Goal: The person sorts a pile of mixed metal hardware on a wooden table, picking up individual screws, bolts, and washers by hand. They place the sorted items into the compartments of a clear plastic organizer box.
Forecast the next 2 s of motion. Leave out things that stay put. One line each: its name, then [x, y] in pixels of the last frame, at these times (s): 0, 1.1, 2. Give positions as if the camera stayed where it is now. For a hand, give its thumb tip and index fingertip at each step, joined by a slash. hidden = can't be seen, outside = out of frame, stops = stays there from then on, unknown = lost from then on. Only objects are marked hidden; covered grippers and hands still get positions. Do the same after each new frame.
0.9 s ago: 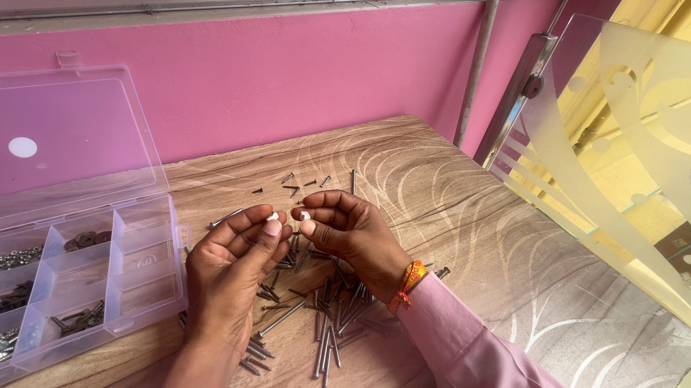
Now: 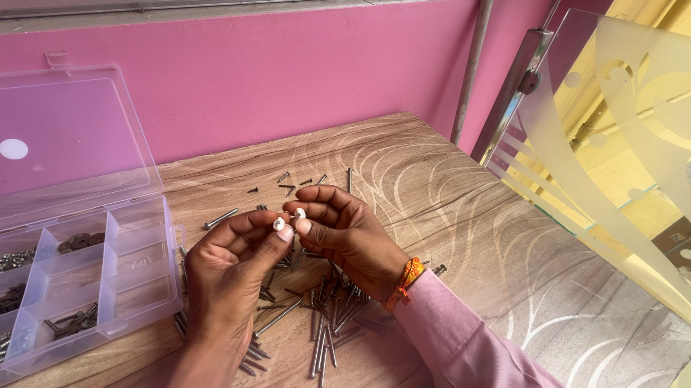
left hand: [284, 236]/[275, 218] outside outside
right hand: [303, 223]/[298, 197] [291, 222]/[288, 216] outside

